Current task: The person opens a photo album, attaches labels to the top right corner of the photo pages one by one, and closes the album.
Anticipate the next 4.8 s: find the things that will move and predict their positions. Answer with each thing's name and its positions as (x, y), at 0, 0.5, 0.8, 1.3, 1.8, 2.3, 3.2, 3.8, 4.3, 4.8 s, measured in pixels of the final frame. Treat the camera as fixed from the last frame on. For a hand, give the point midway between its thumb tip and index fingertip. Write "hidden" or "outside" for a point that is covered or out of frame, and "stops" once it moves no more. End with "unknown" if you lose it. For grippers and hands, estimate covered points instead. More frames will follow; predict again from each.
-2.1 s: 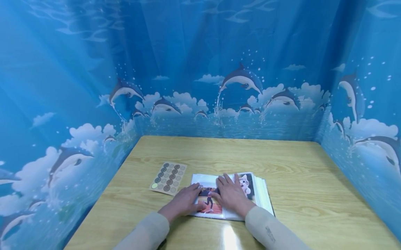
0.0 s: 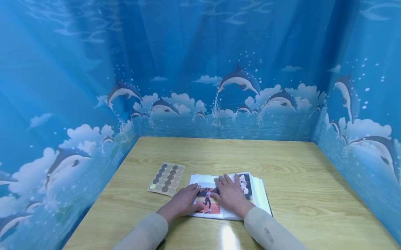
sheet of round stickers: (167, 178) (167, 178) (167, 178) (167, 178) (167, 178) (167, 178) (168, 179) (169, 178) (179, 166) (209, 164)
left hand: (202, 198) (202, 198) (201, 196) (201, 195) (191, 189) (174, 180) (158, 184) (158, 184) (170, 171) (200, 171)

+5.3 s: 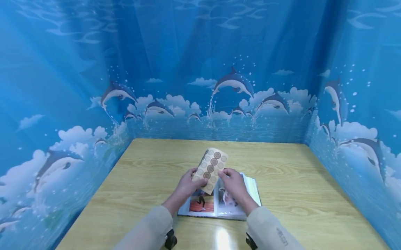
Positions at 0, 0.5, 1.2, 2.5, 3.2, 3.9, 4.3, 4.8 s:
sheet of round stickers: (210, 170) (213, 170) (220, 167) (212, 173) (214, 176) (217, 173) (201, 170) (177, 172)
round brown sticker: hidden hidden (211, 174) (214, 177) (216, 176) (224, 171) (228, 172) (235, 173)
left hand: (202, 174) (202, 173) (208, 178) (214, 177) (215, 176) (208, 175) (193, 171) (165, 172)
right hand: (218, 174) (224, 173) (234, 169) (213, 176) (216, 175) (225, 171) (230, 172) (236, 173)

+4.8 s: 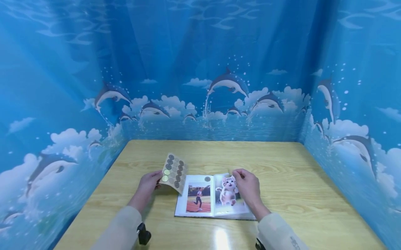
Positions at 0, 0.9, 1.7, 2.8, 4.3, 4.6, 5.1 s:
sheet of round stickers: (174, 173) (168, 179) stops
round brown sticker: (231, 172) (236, 173) (239, 172) (238, 174) hidden hidden hidden
left hand: (161, 174) (158, 174) (212, 188) (231, 204) (231, 203) unknown
right hand: (232, 173) (238, 172) (242, 171) (239, 173) (231, 184) stops

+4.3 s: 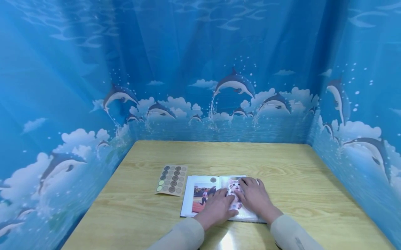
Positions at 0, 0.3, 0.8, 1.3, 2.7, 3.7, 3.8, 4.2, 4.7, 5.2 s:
right hand: (237, 186) (237, 188) (237, 188) (238, 184) (237, 184) (239, 187) (240, 187) (241, 187) (246, 187) (245, 185)

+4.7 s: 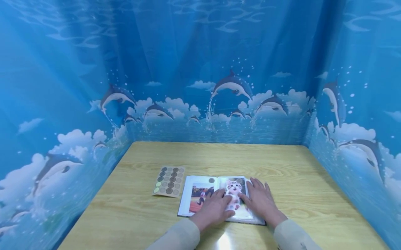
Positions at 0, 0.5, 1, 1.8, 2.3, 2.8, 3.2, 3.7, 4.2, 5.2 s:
left hand: (234, 205) (232, 205) (232, 203) (238, 181) (232, 181) (222, 180) (208, 176) (197, 179) (190, 184) (188, 192)

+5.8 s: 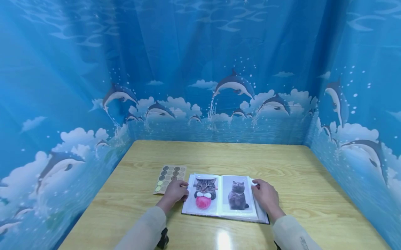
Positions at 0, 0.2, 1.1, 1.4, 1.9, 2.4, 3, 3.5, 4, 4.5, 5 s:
sheet of round stickers: (170, 178) (170, 178) (170, 178) (172, 180) (172, 182) (172, 175) (193, 161) (214, 165) (217, 175) (216, 182) (215, 182)
left hand: (187, 190) (184, 187) (161, 180) (163, 183) (161, 184) (160, 170) (184, 162) (206, 168) (214, 172) (215, 175) (215, 176)
right hand: (253, 184) (254, 183) (241, 180) (240, 181) (238, 181) (235, 181) (224, 174) (214, 170) (215, 171) (215, 174) (217, 175)

